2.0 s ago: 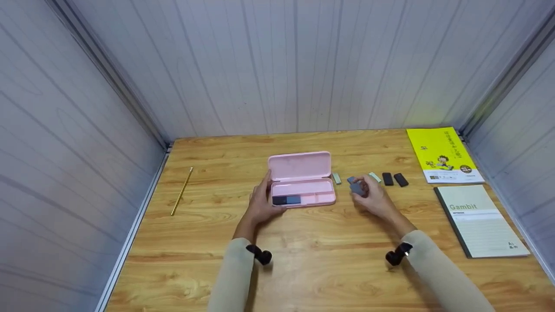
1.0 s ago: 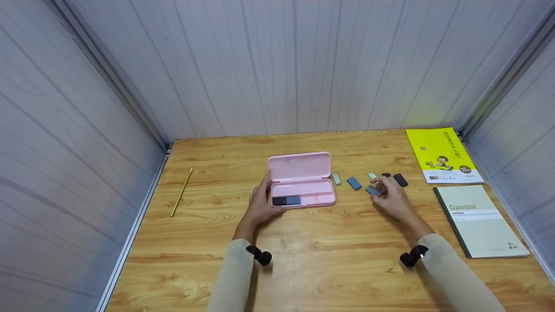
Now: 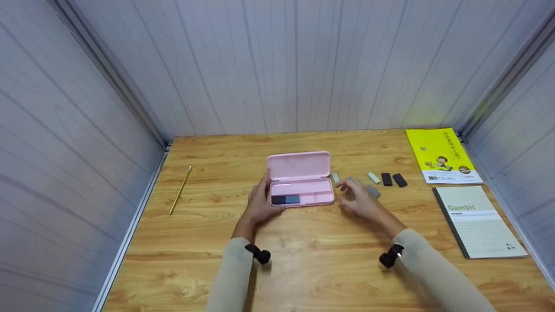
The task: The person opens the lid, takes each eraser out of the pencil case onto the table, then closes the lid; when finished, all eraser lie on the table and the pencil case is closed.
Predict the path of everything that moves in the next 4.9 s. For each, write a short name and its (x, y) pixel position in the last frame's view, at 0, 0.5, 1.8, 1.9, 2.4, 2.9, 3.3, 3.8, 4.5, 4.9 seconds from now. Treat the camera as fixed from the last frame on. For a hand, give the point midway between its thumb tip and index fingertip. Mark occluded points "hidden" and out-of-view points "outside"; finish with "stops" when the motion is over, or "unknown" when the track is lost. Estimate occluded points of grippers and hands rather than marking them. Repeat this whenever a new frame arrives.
blue eraser: (292, 198) (292, 198) (292, 198) (292, 198) (293, 200) (295, 198) (297, 198) (296, 196) (302, 194) (315, 195)
right hand: (334, 191) (308, 192) (294, 199) (293, 199) (285, 201) (287, 199) (291, 199) (295, 196) (302, 194) (315, 193)

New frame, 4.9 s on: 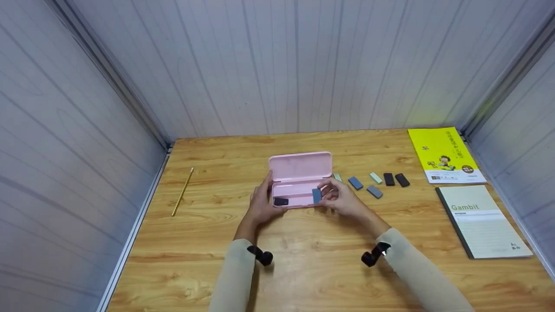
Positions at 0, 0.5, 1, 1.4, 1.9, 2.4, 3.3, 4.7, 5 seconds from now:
blue eraser: (317, 196) (339, 193) (361, 193) (378, 194) (389, 195) (388, 195) hidden (389, 195) (389, 195)
right hand: (317, 193) (338, 190) (361, 190) (377, 191) (389, 193) (388, 193) (366, 192) (301, 195) (289, 197)

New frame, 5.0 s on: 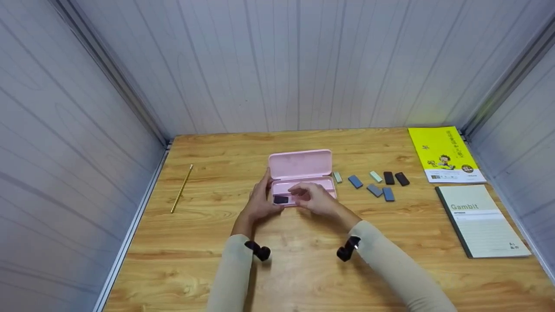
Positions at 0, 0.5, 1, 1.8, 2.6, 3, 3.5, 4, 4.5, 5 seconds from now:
black eraser: (281, 199) (281, 199) (280, 199) (285, 194) (295, 193) (309, 192) (331, 190) (348, 191) (352, 197) (354, 196)
right hand: (289, 195) (281, 199) (276, 200) (286, 193) (295, 192) (309, 191) (331, 190) (348, 190) (352, 195) (352, 195)

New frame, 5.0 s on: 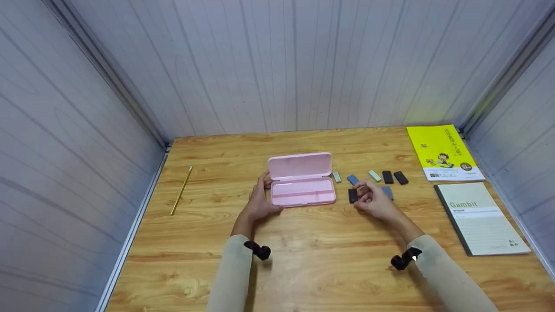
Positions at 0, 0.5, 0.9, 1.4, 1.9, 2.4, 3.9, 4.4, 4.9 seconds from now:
right hand: (351, 195) (352, 187) (346, 177) (336, 161) (329, 158) (329, 162) (320, 192) stops

